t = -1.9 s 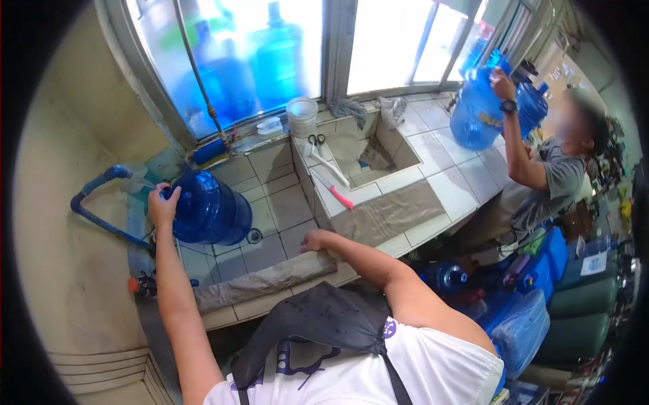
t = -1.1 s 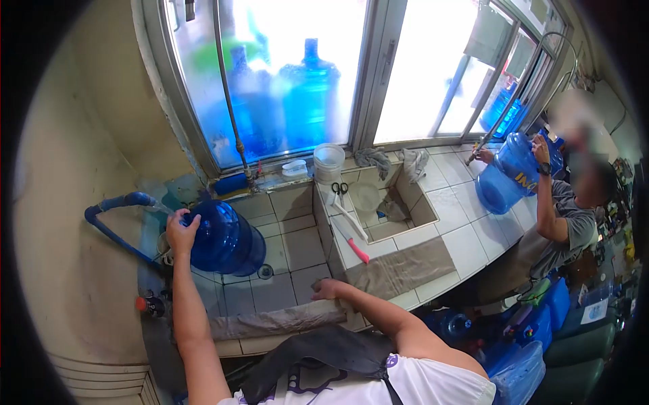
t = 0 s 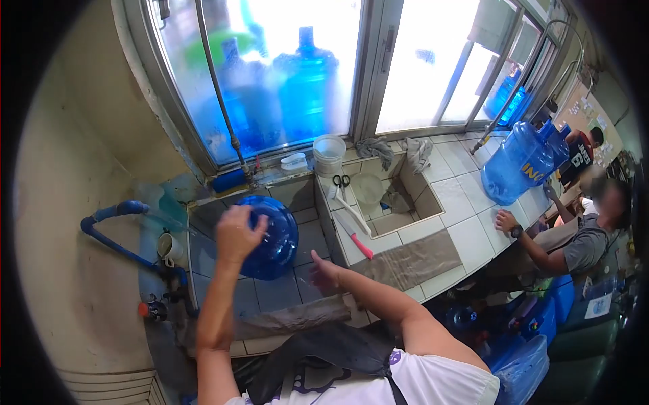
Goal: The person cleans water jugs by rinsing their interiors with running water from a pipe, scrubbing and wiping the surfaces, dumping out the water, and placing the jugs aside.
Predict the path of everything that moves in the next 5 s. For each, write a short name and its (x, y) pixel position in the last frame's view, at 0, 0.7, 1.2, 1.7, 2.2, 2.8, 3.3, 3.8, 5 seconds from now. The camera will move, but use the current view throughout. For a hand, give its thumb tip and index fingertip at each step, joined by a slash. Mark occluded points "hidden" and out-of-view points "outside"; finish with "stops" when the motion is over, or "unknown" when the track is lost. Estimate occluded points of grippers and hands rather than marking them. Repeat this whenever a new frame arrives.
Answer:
blue water jug with small yellow lettering: (266, 239) (243, 247) (254, 241) (252, 208) (232, 201) (256, 221) (233, 255) (228, 241) (230, 247)
left hand: (263, 217)/(250, 211) (145, 291)/(149, 285) (172, 275)/(179, 273) (226, 262)/(230, 242) (266, 239)/(275, 222) (153, 226)/(155, 223) (207, 213)/(194, 222) (199, 218)/(190, 216) (192, 214)/(183, 211)
right hand: (313, 250)/(304, 275) (314, 232)/(311, 213) (304, 220)/(311, 194) (270, 233)/(264, 150) (229, 278)/(182, 214) (316, 225)/(324, 201) (320, 299)/(317, 285) (316, 295)/(319, 289) (308, 285)/(311, 281)

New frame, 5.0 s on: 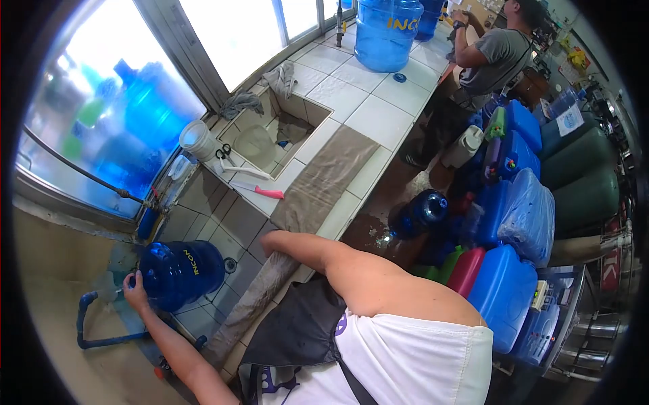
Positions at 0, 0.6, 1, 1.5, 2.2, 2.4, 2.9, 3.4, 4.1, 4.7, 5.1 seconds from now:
blue water jug with small yellow lettering: (180, 273) (181, 271) (182, 270) (179, 271) (198, 264) (205, 270) (196, 245) (201, 215) (172, 194) (166, 230) (160, 255)
left hand: (136, 271)/(131, 274) (137, 272)/(132, 275) (137, 272)/(131, 275) (139, 273)/(133, 276) (113, 318)/(114, 316) (128, 322)/(135, 325) (144, 340)/(147, 331) (174, 303)/(180, 293) (174, 253)/(177, 234) unknown
right hand: (269, 256)/(270, 251) (272, 260)/(275, 253) (275, 261)/(275, 254) (268, 264)/(270, 256) (217, 205)/(218, 209) (207, 210)/(208, 231) (186, 199)/(187, 179) (166, 214)/(156, 166) (130, 282)/(76, 258) (148, 297)/(97, 283) (179, 333)/(123, 327)

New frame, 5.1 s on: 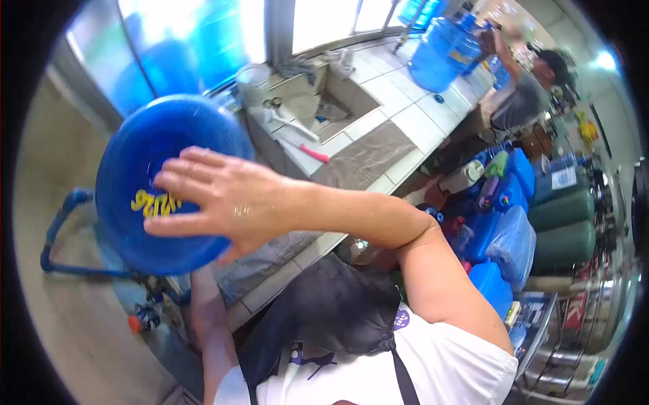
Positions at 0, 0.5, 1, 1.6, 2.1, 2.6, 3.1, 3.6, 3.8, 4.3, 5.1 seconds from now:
blue water jug with small yellow lettering: (174, 182) (244, 134) (401, 81) (411, 83) stops
blue water jug with large yellow lettering: (430, 215) (430, 215) (430, 215) (430, 215) (430, 215) (430, 215) (425, 218) (404, 225) (402, 223) (448, 197) (339, 159)
blue plastic seal wrapper: hidden hidden hidden hidden hidden hidden hidden hidden hidden (478, 182) (314, 198)
left hand: (191, 210)/(202, 196) (189, 157)/(189, 144) (421, 9)/(410, 7) outside (458, 25)/(458, 10) (386, 168)/(386, 162) (389, 168)/(385, 162) (390, 168)/(388, 160) (393, 167)/(391, 160) (401, 163)/(393, 158) (152, 225)/(156, 227)
right hand: (222, 261)/(148, 231) (358, 179)/(367, 142) (420, 195)/(433, 178) (416, 265)/(419, 264) (407, 253)/(411, 256) (421, 231)/(429, 230) (425, 218)/(437, 213) (409, 228)/(412, 221) (417, 226)/(421, 216) (477, 188)/(481, 175) (497, 72)/(486, 50)

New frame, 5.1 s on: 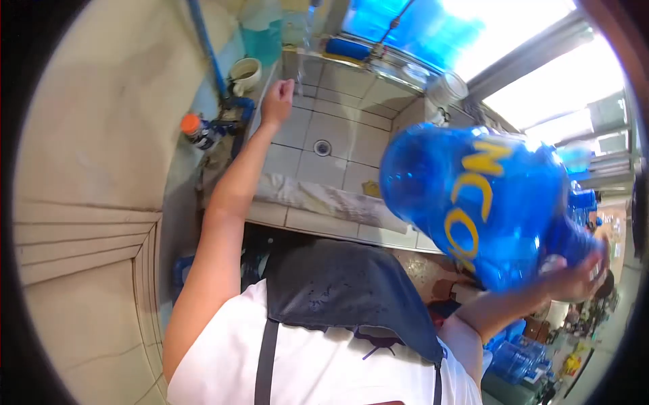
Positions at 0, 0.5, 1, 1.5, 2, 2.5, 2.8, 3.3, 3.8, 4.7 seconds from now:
blue water jug with large yellow lettering: (477, 202) (320, 133) (318, 121) (302, 115) (308, 100) (316, 100) (316, 99) (312, 97) (317, 99) (315, 115)
pink-handled knife: (438, 171) (438, 171) (434, 162) (417, 137) (334, 121) (326, 108) (333, 119) (328, 117) (326, 105) (334, 134)
blue plastic seal wrapper: (441, 207) (340, 100) (323, 88) (308, 80) (296, 73) (298, 74) (298, 75) hidden hidden (305, 74)
left hand: (290, 81)/(287, 86) (330, 93)/(322, 77) (349, 66)/(345, 63) (324, 53)/(311, 52) (298, 47)/(290, 55) (300, 42)/(292, 51) (295, 42)/(289, 50) (287, 42)/(282, 52) (301, 43)/(293, 52) (306, 45)/(293, 65)
right hand: (599, 251)/(601, 238) (326, 108)/(346, 89) (429, 167)/(433, 163) (415, 140)/(413, 136) (316, 102)/(314, 78) (311, 81)/(312, 63) (318, 99)/(316, 73) (313, 96)/(312, 71) (309, 83)/(313, 61) (319, 108)/(323, 81)

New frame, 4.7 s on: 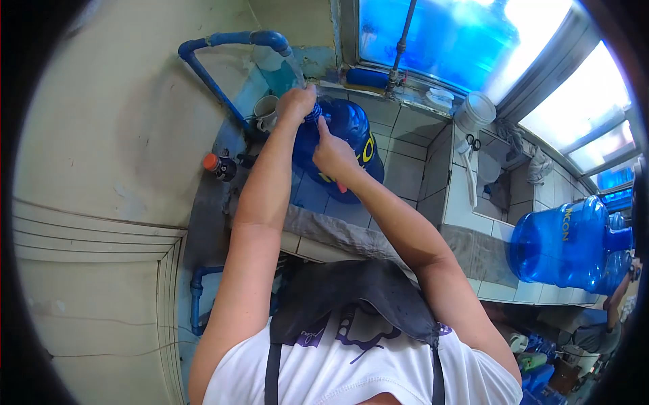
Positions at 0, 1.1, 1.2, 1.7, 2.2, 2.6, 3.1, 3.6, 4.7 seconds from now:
blue water jug with large yellow lettering: (340, 147) (349, 147) (349, 146) (335, 144) (340, 143) (335, 158) (345, 165) (343, 166) (338, 163)
pink-handled knife: (336, 172) (330, 169) (334, 160) (340, 168) (340, 164) (370, 155) (380, 155) (374, 155) (448, 168)
blue plastic seal wrapper: (315, 111) hidden hidden (321, 113) (322, 120) (323, 126) (356, 132) (366, 127) (263, 188)
left hand: (310, 84)/(305, 103) (313, 86)/(303, 96) (320, 90)/(311, 98) (319, 93)/(315, 96) (318, 90)/(315, 97) (324, 105)/(321, 107) (346, 140)/(350, 123) (361, 123)/(352, 118) (254, 165)/(245, 172)
right hand: (321, 147)/(326, 119) (316, 145)/(326, 118) (319, 131)/(331, 115) (322, 143)/(324, 121) (334, 140)/(340, 114) (345, 138)/(334, 123) (349, 163)/(377, 128) (344, 169)/(380, 138) (444, 180)/(448, 156)

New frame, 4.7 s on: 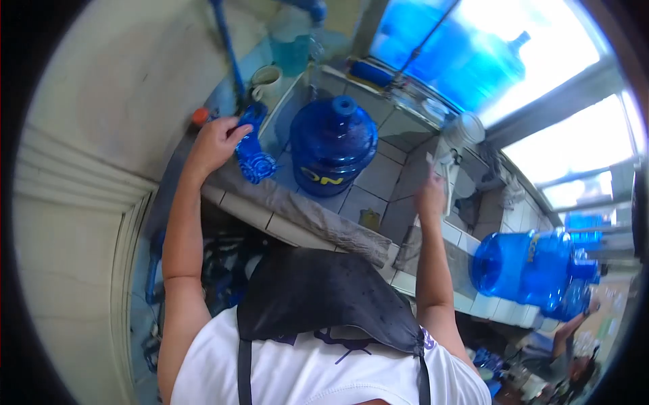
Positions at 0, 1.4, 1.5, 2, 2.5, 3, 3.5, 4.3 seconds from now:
blue water jug with large yellow lettering: (333, 145) (303, 130) (310, 124) (320, 116) (318, 114) (328, 113) (346, 122) (333, 124)
pink-handled knife: (432, 174) hidden hidden (429, 209) stops
blue plastic seal wrapper: (253, 152) (235, 301) (235, 301) hidden hidden hidden hidden hidden
left hand: (249, 127)/(236, 133) (228, 289)/(225, 296) (228, 268)/(225, 276) (311, 81)/(310, 72) (338, 75)/(325, 72) (350, 64)/(332, 72) (351, 61)/(335, 68) (364, 77)/(349, 93)
right hand: (424, 185)/(432, 163) (289, 77)/(307, 51) (292, 75)/(320, 60) (297, 89)/(306, 78) (297, 95)/(310, 75) (301, 97)/(306, 77) (299, 97)/(307, 82) (427, 203)/(432, 201)

